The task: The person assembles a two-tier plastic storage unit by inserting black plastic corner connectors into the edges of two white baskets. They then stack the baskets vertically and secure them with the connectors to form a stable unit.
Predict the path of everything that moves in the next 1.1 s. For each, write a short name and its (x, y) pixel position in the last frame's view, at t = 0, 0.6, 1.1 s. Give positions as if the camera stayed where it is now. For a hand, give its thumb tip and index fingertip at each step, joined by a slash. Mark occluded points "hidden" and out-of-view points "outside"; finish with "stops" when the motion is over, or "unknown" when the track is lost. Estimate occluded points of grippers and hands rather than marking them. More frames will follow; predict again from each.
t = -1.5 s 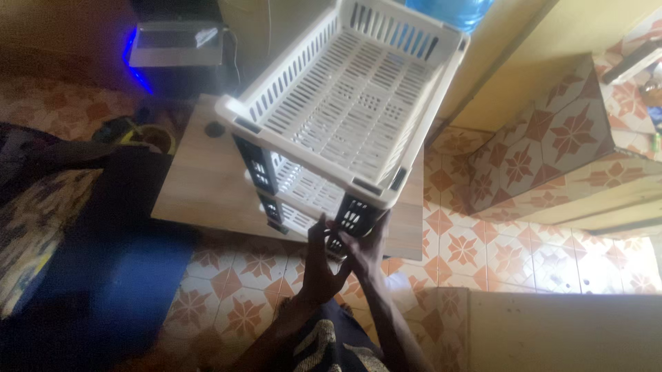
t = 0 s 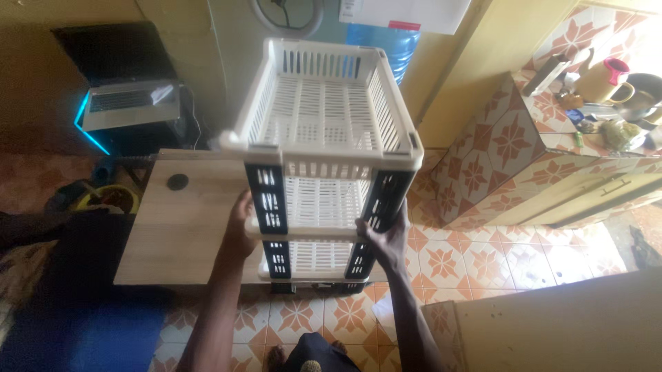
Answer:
white plastic tiered basket rack with black connectors: (323, 160) (270, 171) (301, 158)
left hand: (276, 214)/(266, 190) (291, 251)/(285, 249) (344, 227)/(326, 225)
right hand: (357, 222)/(382, 196) (371, 210)/(385, 192) (372, 221)/(393, 203)

